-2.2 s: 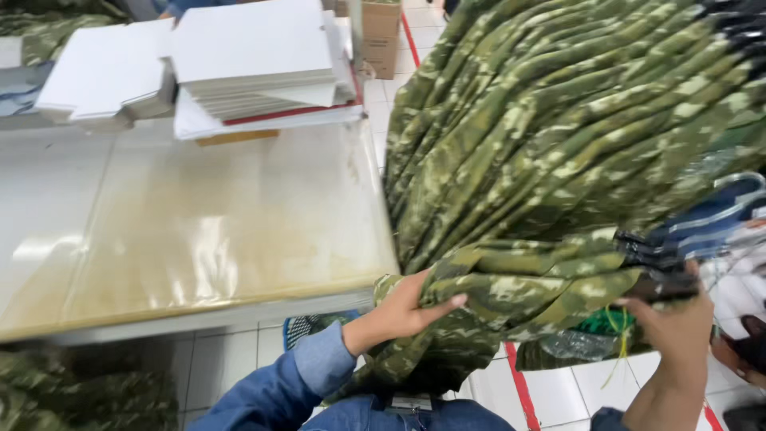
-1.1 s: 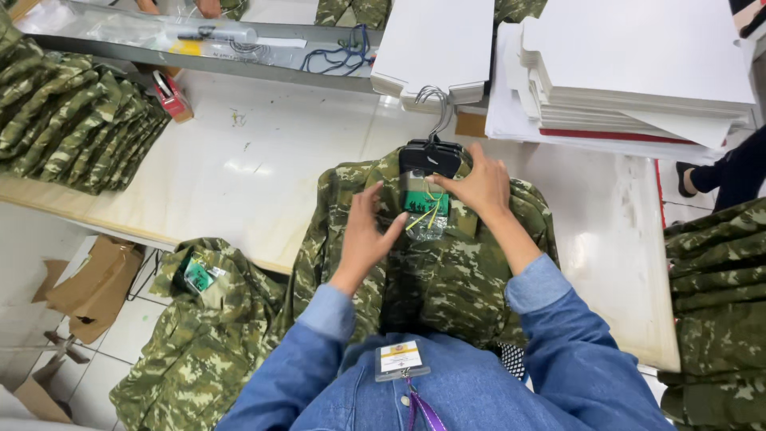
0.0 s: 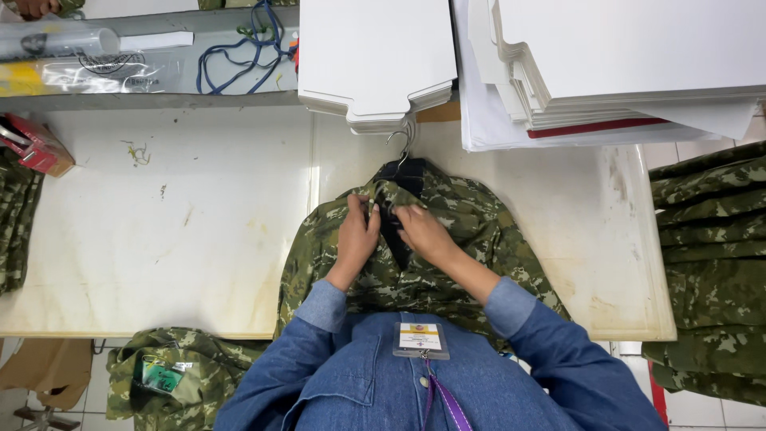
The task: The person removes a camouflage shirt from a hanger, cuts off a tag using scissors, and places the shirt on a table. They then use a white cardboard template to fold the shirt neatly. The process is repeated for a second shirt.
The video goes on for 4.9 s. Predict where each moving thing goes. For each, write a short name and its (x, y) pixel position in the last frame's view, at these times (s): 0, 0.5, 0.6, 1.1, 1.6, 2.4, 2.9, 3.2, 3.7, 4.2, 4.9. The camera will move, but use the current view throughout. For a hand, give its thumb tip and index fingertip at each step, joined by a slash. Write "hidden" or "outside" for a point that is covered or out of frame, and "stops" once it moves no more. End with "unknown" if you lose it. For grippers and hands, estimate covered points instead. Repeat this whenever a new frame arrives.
bunch of camouflage shirts: (413, 263) (410, 261) (410, 261) (410, 263) (420, 263) (403, 268) (401, 265) (402, 268) (399, 276) (403, 270) (404, 270)
black plastic hanger: (396, 233) (402, 258) (402, 253) (417, 252) (473, 226) (591, 206) stops
black plastic hanger: (407, 182) (407, 182) (407, 182) (407, 182) (407, 182) (407, 182) (390, 198) (384, 223) (392, 234) (400, 244) (417, 259)
left hand: (377, 215)/(369, 208) (369, 227)/(366, 222) (388, 235)/(383, 230) (346, 236)/(328, 236) (318, 205)/(312, 227) (377, 258)/(381, 247) (373, 223)/(366, 219) (368, 223)/(366, 218) (368, 223)/(370, 209) (371, 240)/(360, 221) (312, 209)/(310, 221)
right hand: (403, 236)/(397, 216) (396, 265)/(401, 264) (403, 274)/(408, 271) (430, 284)/(438, 272) (556, 263)/(545, 258) (406, 289)/(409, 286) (408, 241)/(400, 237) (404, 227)/(397, 206) (405, 232)/(414, 229) (365, 272)/(365, 270) (452, 261)/(441, 254)

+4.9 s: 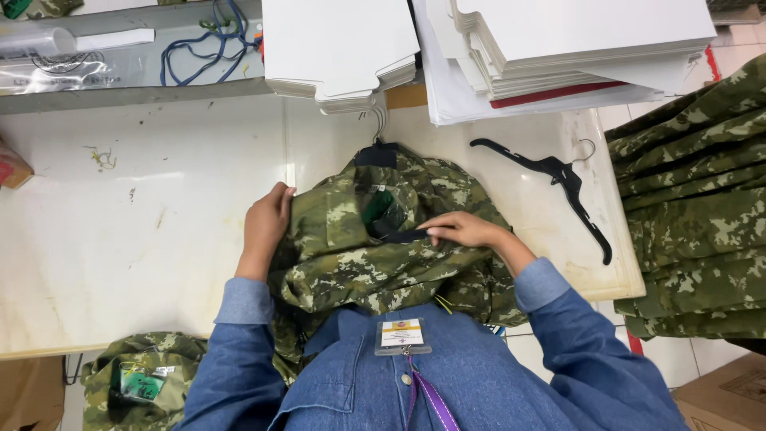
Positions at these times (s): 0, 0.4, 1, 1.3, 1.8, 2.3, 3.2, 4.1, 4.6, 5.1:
black plastic hanger: (401, 236) (563, 169) stops
black plastic hanger: (376, 157) (376, 157) (376, 157) (376, 157) (373, 198) (383, 217) (411, 221) (570, 147) stops
left hand: (293, 198)/(291, 210) (346, 202)/(330, 191) (366, 242)/(364, 235) (368, 205)/(360, 198) (359, 208)/(358, 204) (364, 214)/(366, 212) (311, 197)/(300, 207) (379, 262)/(380, 260) (377, 209)/(369, 197) (380, 208)/(377, 203)
right hand: (435, 238)/(424, 233) (577, 224)/(584, 211) (387, 253)/(386, 254) (394, 217)/(376, 206) (384, 202)/(380, 191) (374, 240)/(383, 242) (439, 223)/(434, 221) (402, 271)/(404, 278) (393, 196)/(387, 186) (392, 184)/(387, 156)

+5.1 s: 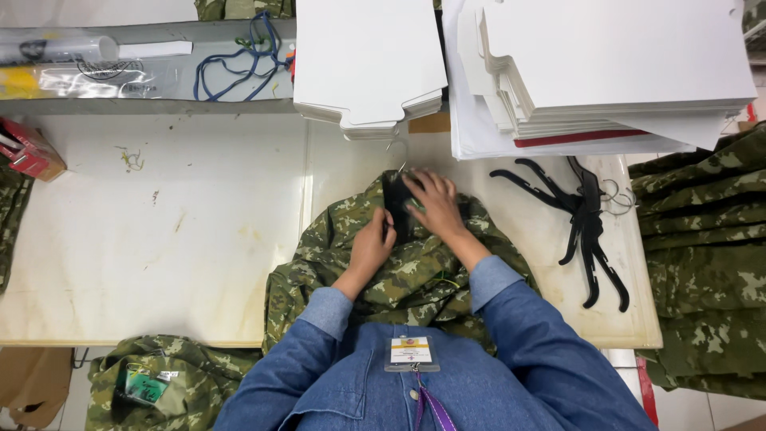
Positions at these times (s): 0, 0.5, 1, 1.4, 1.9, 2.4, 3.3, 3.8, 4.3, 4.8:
bunch of camouflage shirts: (401, 263) (392, 267) (394, 268) (397, 263) (400, 260) (382, 268) stops
black plastic hanger: (397, 192) (408, 207) (417, 222) (420, 222) (426, 223) (539, 213) (513, 209) stops
red snips with blue cord: (291, 65) (291, 65) (291, 65) (291, 65) (291, 65) (291, 65) (294, 56) (261, 38) (622, 240) (365, 220)
left hand: (395, 237)/(392, 232) (397, 241)/(393, 237) (406, 248)/(405, 243) (347, 229)/(339, 227) (318, 229)/(313, 241) (258, 272)/(262, 309) (292, 284)/(301, 273) (306, 266)/(312, 245) (349, 226)/(349, 212) (343, 211)/(340, 209)
right hand: (409, 212)/(406, 184) (405, 254)/(412, 250) (415, 256)/(417, 254) (410, 251)/(408, 240) (442, 219)/(439, 214) (581, 273)/(580, 269) (294, 71)/(293, 76) (270, 50)/(268, 33) (578, 219)/(583, 191) (349, 233)/(357, 220)

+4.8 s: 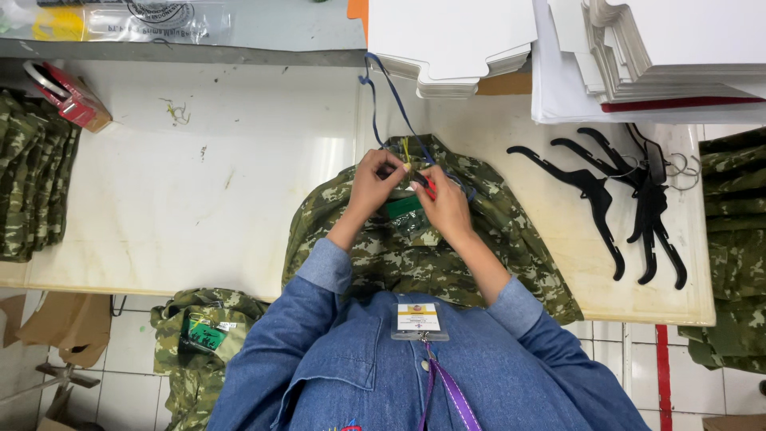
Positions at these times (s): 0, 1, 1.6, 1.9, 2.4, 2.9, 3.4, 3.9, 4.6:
red snips with blue cord: (425, 184) (531, 133) (442, 146) (433, 163) (435, 174) (435, 177) (412, 159) (428, 148) (593, 135)
left hand: (406, 175)/(402, 171) (389, 180)/(381, 155) (405, 213)/(398, 243) (416, 180)/(408, 178) (417, 177)/(407, 184) (409, 167)/(403, 168) (402, 154)/(399, 152) (397, 148)/(394, 148) (408, 187)/(411, 166)
right hand: (411, 197)/(419, 184) (518, 146)/(526, 124) (431, 155)/(431, 141) (427, 175)/(431, 160) (428, 181)/(434, 169) (427, 185)/(433, 172) (406, 170)/(410, 159) (421, 153)/(423, 148) (525, 150)/(535, 147)

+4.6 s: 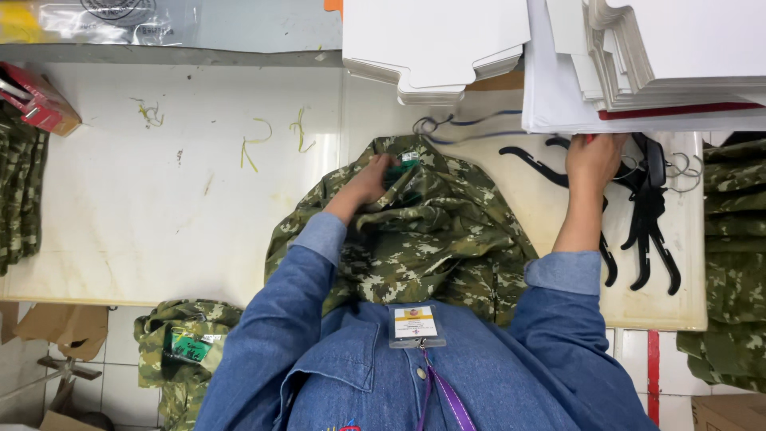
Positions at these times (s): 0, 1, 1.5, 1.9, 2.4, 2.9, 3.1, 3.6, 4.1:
bunch of camouflage shirts: (405, 239) (396, 233) (397, 244) (367, 249) (384, 265) (418, 267) (449, 287) outside outside
red snips with blue cord: (586, 139) (420, 150) (537, 210) (438, 138) (287, 30) stops
left hand: (392, 191)/(396, 169) (400, 148)/(395, 149) (249, 204)/(244, 198) (330, 283)/(346, 277) (341, 239)/(326, 211) (345, 295)/(331, 290) (368, 350)/(357, 333) outside outside
right hand: (515, 154)/(526, 149) (412, 158)/(411, 147) (521, 204)/(519, 213) unknown

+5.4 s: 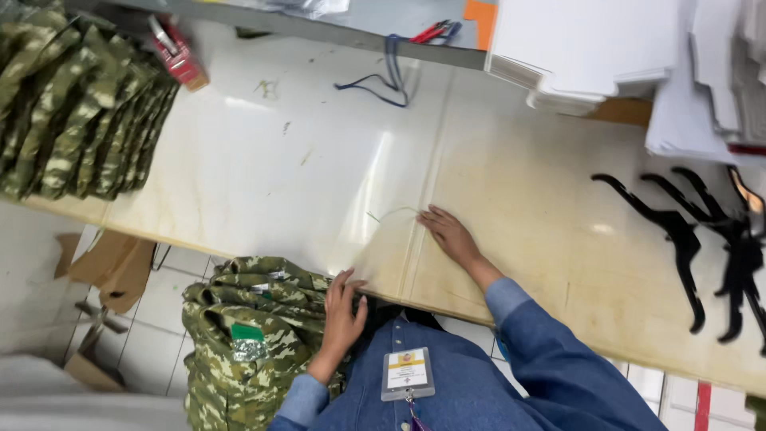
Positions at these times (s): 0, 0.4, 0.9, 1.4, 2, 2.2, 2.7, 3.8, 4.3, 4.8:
black plastic hanger: (730, 239) (730, 239) (734, 245) (729, 246) (736, 250) (730, 249) (599, 307) hidden hidden hidden
black plastic hanger: (737, 239) (737, 239) (737, 239) (663, 219) (717, 236) (721, 243) (581, 302) hidden hidden hidden
black plastic hanger: (754, 213) (754, 213) (754, 213) (754, 213) (732, 237) (735, 245) (599, 305) hidden hidden hidden
black plastic hanger: (680, 231) (680, 231) (680, 231) (657, 234) (718, 240) (717, 247) (586, 309) hidden hidden hidden
left hand: (363, 304)/(364, 289) (420, 296)/(425, 280) (503, 297)/(509, 284) (519, 298)/(520, 282) (521, 299)/(522, 284) (520, 299)/(521, 284) (643, 359)/(639, 323) (474, 408)/(460, 405) (467, 417)/(463, 406) (369, 345)/(383, 324)
right hand: (432, 238)/(420, 229) (655, 416)/(660, 409) (725, 265)/(757, 258) (650, 272)/(672, 267) (708, 287)/(743, 286) (697, 296)/(711, 291) (590, 349)/(594, 315) unknown

